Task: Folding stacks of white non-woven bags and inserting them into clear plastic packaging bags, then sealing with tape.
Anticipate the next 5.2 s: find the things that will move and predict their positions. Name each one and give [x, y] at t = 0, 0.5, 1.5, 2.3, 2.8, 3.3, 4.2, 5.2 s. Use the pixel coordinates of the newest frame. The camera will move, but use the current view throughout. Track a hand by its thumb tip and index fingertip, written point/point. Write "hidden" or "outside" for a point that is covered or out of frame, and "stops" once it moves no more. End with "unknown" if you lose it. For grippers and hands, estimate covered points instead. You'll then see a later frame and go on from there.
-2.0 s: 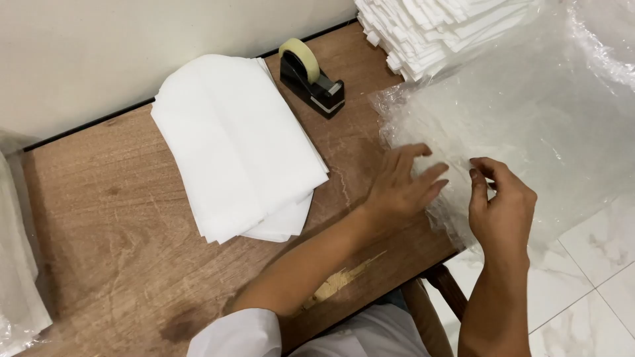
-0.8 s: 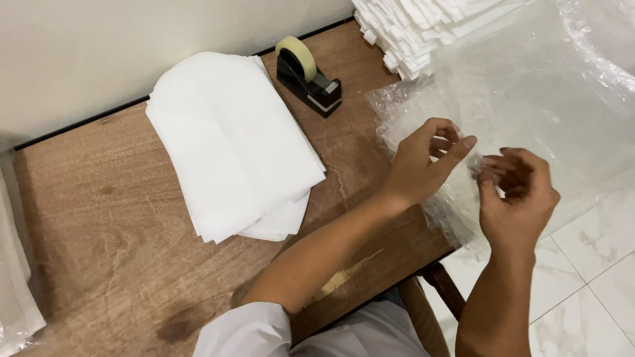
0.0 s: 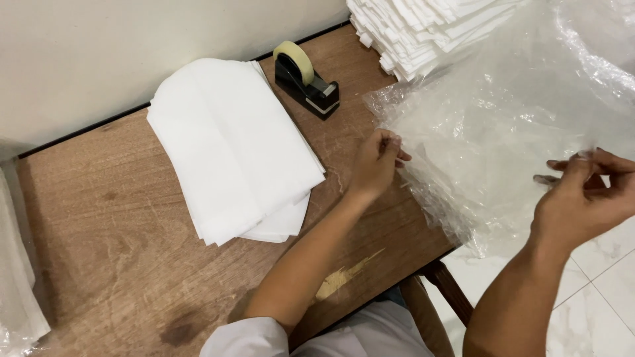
clear plastic packaging bag: [521, 99] [542, 101] [593, 131] hidden hidden outside outside [37, 286]
left hand: [396, 140]/[402, 146] [498, 238]/[487, 198] [504, 155]/[522, 118] [526, 92]/outside unknown
right hand: [587, 156]/[591, 156] [520, 144]/[525, 146] [502, 208]/[571, 176] [592, 253]/[631, 274] [201, 130]/[191, 117] [166, 172]/[160, 169] [147, 171]/[141, 164] [278, 115]/[285, 105]

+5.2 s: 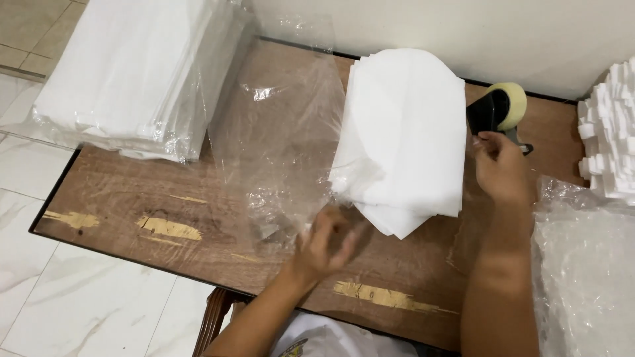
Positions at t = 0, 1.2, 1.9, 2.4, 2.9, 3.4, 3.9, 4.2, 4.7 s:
stack of white non-woven bags: [402, 141] [401, 140] [411, 147] [424, 129] [427, 136] [421, 146] [448, 145] [478, 157] [413, 238]
clear plastic packaging bag: [278, 134] [274, 119] [274, 119] [274, 119] [274, 119] [274, 119] [271, 121] [268, 119] [271, 107]
left hand: [375, 247]/[371, 220] [364, 116]/[339, 98] [381, 115]/[368, 102] [418, 95]/[382, 100] [471, 108]/[412, 106] [452, 154]/[410, 129] [296, 189]/[273, 169] [292, 213]/[271, 172] [279, 133]/[279, 126]
right hand: [473, 138]/[481, 134] [423, 143]/[466, 136] [428, 146]/[465, 122] [406, 131]/[437, 95] [404, 166]/[433, 104] [406, 167]/[423, 107] [453, 176]/[453, 110] [503, 201]/[493, 114] [444, 265]/[412, 192]

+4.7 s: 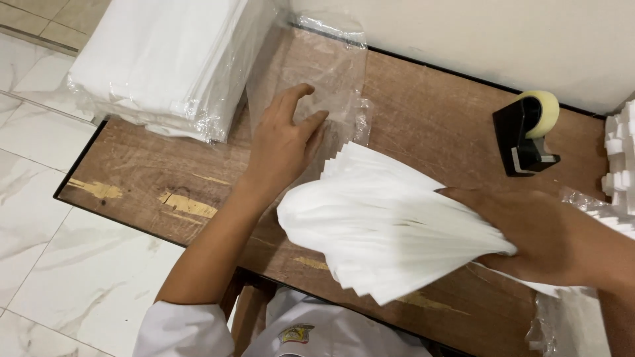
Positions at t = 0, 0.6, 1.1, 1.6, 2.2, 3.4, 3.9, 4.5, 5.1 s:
stack of white non-woven bags: [446, 236] [451, 212] [408, 185] [406, 130] [403, 133] [402, 133] [403, 132] [399, 133] [387, 122]
clear plastic packaging bag: [313, 94] [319, 79] [362, 125] [437, 141] [432, 139] [404, 138] [403, 141] [403, 142] [387, 125]
left hand: [323, 121]/[323, 114] [364, 122]/[360, 111] [484, 192]/[472, 185] [466, 280]/[470, 259] [374, 160]/[370, 159] [362, 153]/[358, 155] [381, 249]/[355, 174] [367, 219]/[357, 175] [341, 193]/[336, 149]
right hand: [476, 264]/[450, 190] [452, 234]/[438, 170] [404, 199]/[416, 159] [386, 123]/[420, 82] [380, 108]/[417, 57] [404, 182]/[388, 159] [465, 244]/[465, 245] [484, 249]/[511, 210] [432, 208]/[436, 169]

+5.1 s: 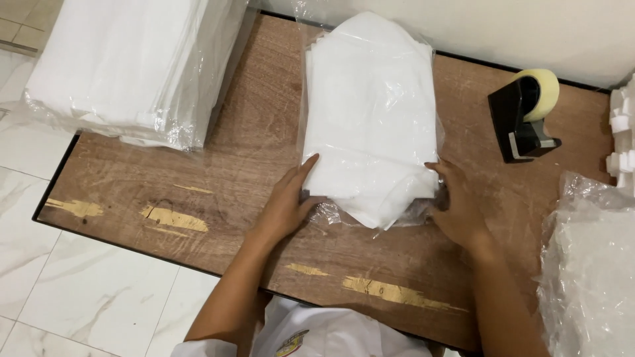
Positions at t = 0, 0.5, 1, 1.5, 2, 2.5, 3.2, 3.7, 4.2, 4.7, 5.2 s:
stack of white non-woven bags: [372, 119] [370, 131] [371, 135] [371, 132] [369, 128] [370, 131] [371, 130] [370, 143] [367, 134] [335, 109] [334, 122]
clear plastic packaging bag: [372, 122] [370, 133] [371, 137] [371, 135] [369, 132] [370, 135] [371, 137] [374, 158] [368, 142] [338, 116] [342, 135]
left hand: [328, 200]/[318, 153] [299, 230]/[317, 183] [315, 231]/[315, 186] [309, 211]/[312, 180] [308, 205]/[312, 181] [309, 206]/[314, 183] [306, 215]/[313, 182] [307, 268]/[321, 219] [326, 248]/[326, 207] [301, 223]/[300, 180] [320, 248]/[319, 223]
right hand: [425, 207]/[428, 165] [440, 221]/[431, 184] [440, 222]/[429, 186] [430, 217]/[425, 190] [434, 211]/[428, 192] [428, 205]/[433, 193] [435, 210]/[431, 191] [470, 252]/[457, 204] [428, 222]/[424, 187] [409, 175]/[401, 152] [449, 212]/[428, 177]

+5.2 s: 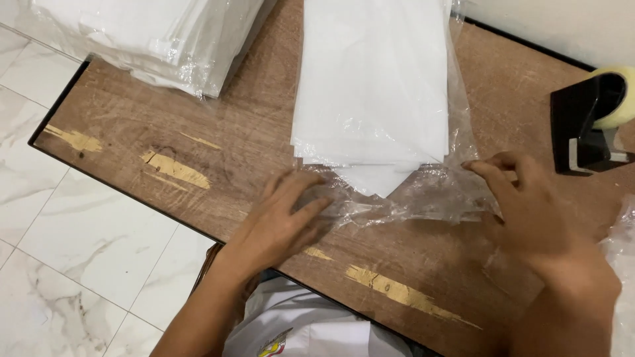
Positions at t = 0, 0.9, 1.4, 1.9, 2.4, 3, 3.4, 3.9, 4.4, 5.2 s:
left hand: [328, 225]/[333, 196] [347, 207]/[352, 201] [342, 214]/[354, 199] [300, 150]/[296, 138] [316, 159]/[296, 131] [318, 168]/[296, 131] [329, 176]/[316, 143] [349, 204]/[351, 200] [348, 217]/[356, 203] [319, 201]/[322, 191]
right hand: [488, 212]/[471, 166] [404, 240]/[397, 226] [399, 243]/[392, 235] [404, 230]/[415, 200] [406, 228]/[416, 190] [408, 228]/[412, 198] [402, 233]/[401, 232] [398, 224]/[403, 229] [389, 210]/[395, 213] [445, 267]/[444, 191]

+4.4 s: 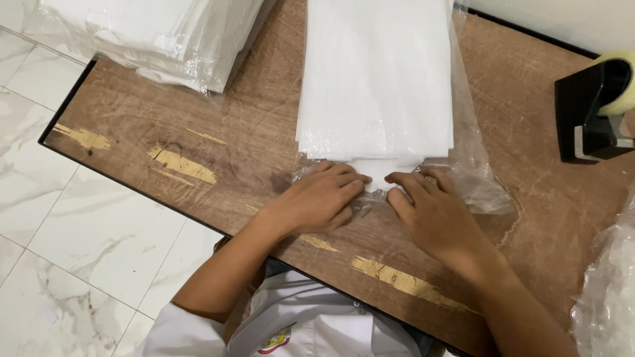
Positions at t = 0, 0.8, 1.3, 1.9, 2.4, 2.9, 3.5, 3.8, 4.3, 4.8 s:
stack of white non-woven bags: [377, 75] [376, 71] [370, 72] [376, 77] [376, 75] [382, 68] [386, 66] [388, 66] stops
clear plastic packaging bag: [385, 91] [382, 85] [376, 84] [381, 81] [382, 79] [388, 70] [392, 69] stops
left hand: [353, 206]/[360, 193] [323, 192]/[326, 182] [315, 186]/[318, 172] [296, 160]/[304, 159] [318, 180]/[318, 151] [321, 137]/[326, 141] [329, 127]/[327, 127] [329, 115]/[327, 114] [323, 106]/[322, 106] [327, 104]/[324, 98]
right hand: [393, 199]/[399, 202] [450, 254]/[448, 179] [454, 193]/[440, 180] [465, 178]/[459, 174] [465, 160]/[459, 160] [465, 136]/[457, 141] [472, 137]/[467, 135] [462, 138]/[459, 136] stops

